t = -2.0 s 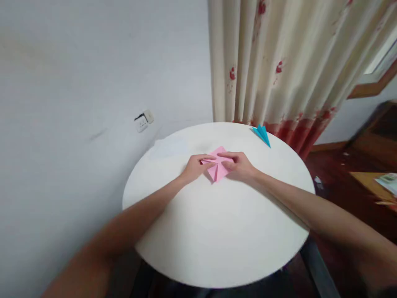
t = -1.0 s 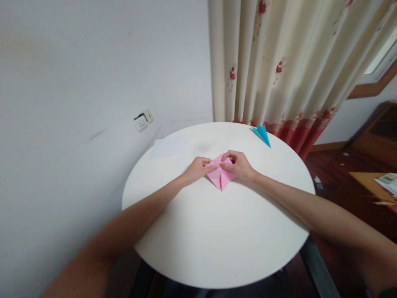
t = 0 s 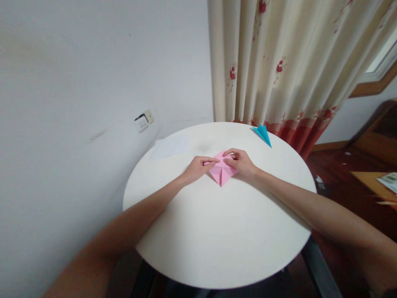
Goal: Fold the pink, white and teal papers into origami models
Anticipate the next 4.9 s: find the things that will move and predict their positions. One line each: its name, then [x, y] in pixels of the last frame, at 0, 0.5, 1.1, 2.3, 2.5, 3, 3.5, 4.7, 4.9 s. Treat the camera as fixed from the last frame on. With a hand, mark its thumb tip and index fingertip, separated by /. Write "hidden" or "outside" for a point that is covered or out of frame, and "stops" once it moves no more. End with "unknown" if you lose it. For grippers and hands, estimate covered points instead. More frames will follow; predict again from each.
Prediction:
pink origami paper: [221, 168] [218, 158] [219, 163] [215, 162] [215, 163] [212, 172] stops
left hand: [217, 163]/[220, 161] [214, 161]/[214, 152] [216, 161]/[216, 163] [216, 160]/[218, 162] [216, 159]/[219, 161] [212, 155]/[220, 155] [212, 157]/[219, 156] [216, 156]/[218, 158] [218, 158]/[217, 157]
right hand: [223, 159]/[224, 157] [224, 160]/[221, 151] [224, 156]/[226, 157] [219, 159]/[224, 172] [218, 163]/[224, 173] [217, 170]/[223, 179] [217, 170]/[222, 180] [215, 168]/[226, 175] [215, 167]/[226, 175]

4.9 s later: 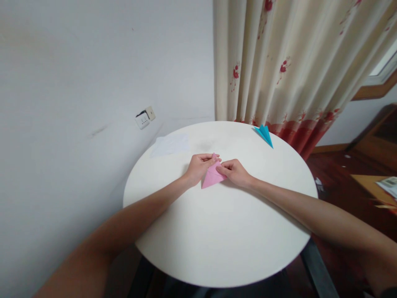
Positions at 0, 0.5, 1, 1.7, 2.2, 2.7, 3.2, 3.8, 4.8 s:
pink origami paper: [213, 173] [214, 176] [217, 172] [217, 168] [216, 171] [216, 173] [217, 165] [215, 162] [219, 158]
left hand: [219, 158]/[219, 157] [217, 156]/[216, 158] [222, 161]/[217, 171] [218, 159]/[219, 167] [219, 160]/[219, 165] [209, 150]/[212, 154] [220, 160]/[217, 169] [218, 157]/[215, 167] [216, 157]/[219, 160]
right hand: [216, 167]/[227, 175] [216, 170]/[224, 178] [218, 165]/[225, 174] [219, 164]/[224, 171] [218, 167]/[225, 175] [218, 169]/[224, 177] [220, 160]/[225, 171] [220, 160]/[224, 169] [224, 158]/[226, 166]

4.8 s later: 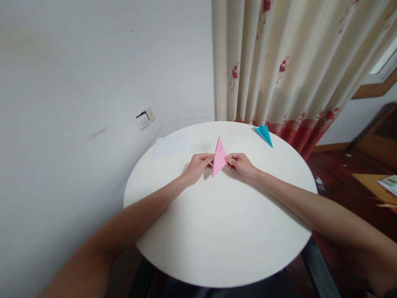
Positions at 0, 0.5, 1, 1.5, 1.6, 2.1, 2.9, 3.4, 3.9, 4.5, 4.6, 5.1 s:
pink origami paper: [219, 157] [220, 158] [220, 158] [219, 158] [219, 158] [222, 159] [217, 162] [217, 158] [217, 157] [215, 163] [216, 165] [219, 172]
left hand: [216, 156]/[219, 160] [217, 158]/[222, 159] [218, 158]/[222, 156] [218, 159]/[221, 164] [218, 159]/[221, 163] [220, 162]/[224, 163] [214, 157]/[219, 153] [210, 152]/[215, 152] [219, 160]/[210, 144] [220, 162]/[217, 158] [221, 163]/[218, 164] [223, 168]/[221, 173]
right hand: [224, 157]/[226, 165] [224, 158]/[226, 164] [224, 157]/[225, 164] [223, 159]/[231, 155] [223, 160]/[232, 159] [221, 161]/[226, 168] [228, 164]/[231, 167] [226, 161]/[220, 157] [224, 158]/[222, 150] [221, 163]/[221, 160] [222, 161]/[224, 165] [221, 161]/[222, 167]

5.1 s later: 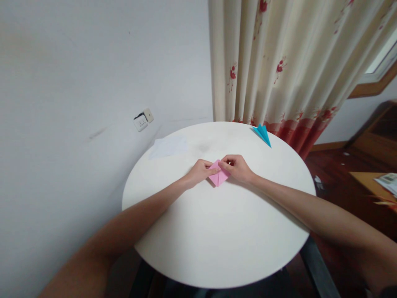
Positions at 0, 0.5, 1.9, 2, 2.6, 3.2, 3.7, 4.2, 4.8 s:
pink origami paper: [218, 173] [215, 163] [214, 167] [215, 169] [215, 169] [214, 166] [213, 165] [216, 157] [218, 158]
left hand: [222, 169]/[219, 174] [215, 159]/[216, 163] [214, 157]/[217, 158] [215, 159]/[218, 160] [218, 161]/[219, 161] [213, 156]/[215, 158] [214, 156]/[215, 157] [214, 157]/[210, 152] [219, 169]/[218, 152]
right hand: [220, 162]/[221, 168] [217, 167]/[223, 173] [219, 161]/[221, 167] [220, 161]/[222, 167] [221, 161]/[220, 166] [223, 156]/[224, 162] [217, 165]/[223, 170] [224, 155]/[224, 156] [228, 155]/[222, 154]

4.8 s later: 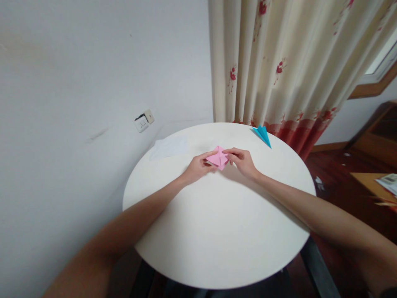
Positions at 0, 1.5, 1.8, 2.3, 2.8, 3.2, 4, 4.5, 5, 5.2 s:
pink origami paper: [218, 158] [214, 166] [214, 168] [214, 167] [214, 168] [217, 162] [219, 158] stops
left hand: [219, 169]/[218, 152] [218, 161]/[218, 160] [218, 159]/[218, 163] [217, 158]/[216, 162] [217, 159]/[217, 164] [217, 159]/[218, 163] [207, 150]/[210, 147] [217, 161]/[215, 153] [214, 158]/[213, 154] [214, 158]/[213, 156]
right hand: [229, 156]/[223, 154] [220, 162]/[220, 155] [221, 162]/[223, 169] [222, 159]/[226, 168] [219, 162]/[223, 170] [223, 157]/[226, 167] [225, 153]/[229, 163] [225, 153]/[229, 164] [223, 158]/[224, 159] [224, 158]/[224, 158]

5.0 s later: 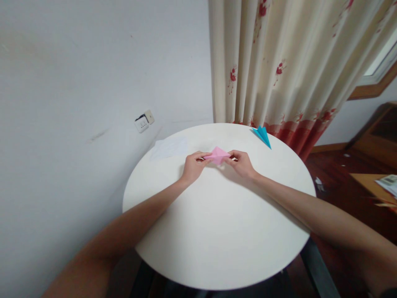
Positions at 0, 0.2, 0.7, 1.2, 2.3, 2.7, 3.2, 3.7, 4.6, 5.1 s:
pink origami paper: [218, 156] [218, 156] [219, 160] [220, 167] [220, 169] [216, 163] [215, 166] [214, 173] [228, 150] [220, 156]
left hand: [214, 159]/[213, 154] [214, 158]/[213, 156] [217, 160]/[215, 160] [222, 169]/[222, 170] [222, 168]/[220, 175] [218, 161]/[218, 168] [219, 162]/[217, 170] [216, 158]/[216, 165] [214, 157]/[215, 164] [215, 159]/[220, 162]
right hand: [224, 158]/[224, 160] [224, 158]/[224, 159] [223, 159]/[225, 163] [221, 163]/[221, 167] [229, 150]/[226, 160] [217, 165]/[224, 173] [218, 168]/[226, 175] [216, 173]/[228, 178] [229, 151]/[231, 161] [224, 157]/[224, 166]

